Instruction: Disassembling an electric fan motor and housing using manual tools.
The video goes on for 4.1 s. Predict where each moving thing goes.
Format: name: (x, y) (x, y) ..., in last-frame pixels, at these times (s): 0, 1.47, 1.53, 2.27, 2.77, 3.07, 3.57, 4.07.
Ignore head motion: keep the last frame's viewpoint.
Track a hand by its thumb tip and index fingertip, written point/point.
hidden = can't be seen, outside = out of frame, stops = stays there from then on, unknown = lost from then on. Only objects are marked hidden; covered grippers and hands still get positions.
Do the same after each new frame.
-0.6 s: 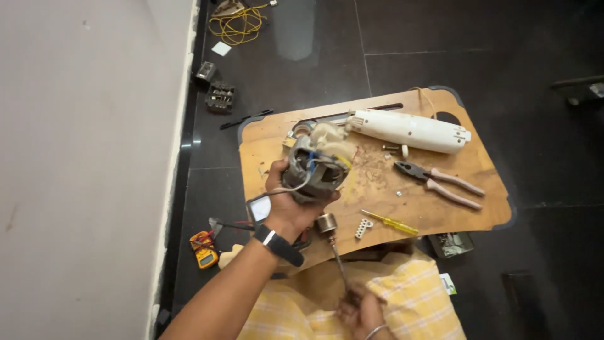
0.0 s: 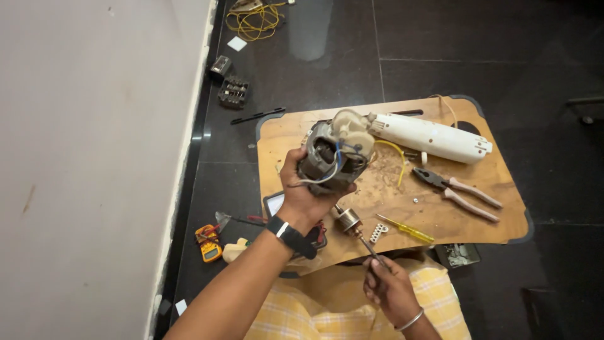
fan motor housing with white gearbox and wires: (336, 154) (327, 147) (325, 148) (324, 162) (331, 163) (335, 170) (339, 172) (341, 174)
green-handled screwdriver: hidden hidden hidden hidden (503, 154) (502, 91) (455, 110) (454, 110)
left hand: (300, 149)/(332, 143) (287, 148)/(316, 139) (287, 148)/(317, 140) (288, 160)/(320, 149) (298, 159)/(326, 149) (301, 163)/(334, 155) (308, 165)/(338, 154) (309, 165)/(342, 158)
right hand: (377, 265)/(368, 267) (274, 278)/(275, 274) (278, 279)/(279, 276) unknown

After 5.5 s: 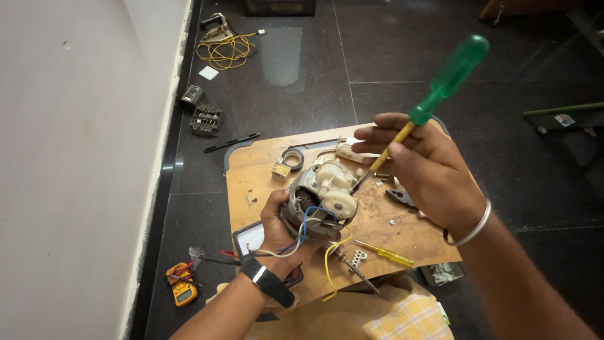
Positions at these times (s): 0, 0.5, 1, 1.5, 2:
green-handled screwdriver: (422, 112) (419, 113) (434, 133) (420, 122) (423, 141)
right hand: (385, 144)/(377, 125) (384, 148)/(372, 118) (379, 170)/(372, 129) (378, 157)/(372, 140) (376, 174)/(391, 162)

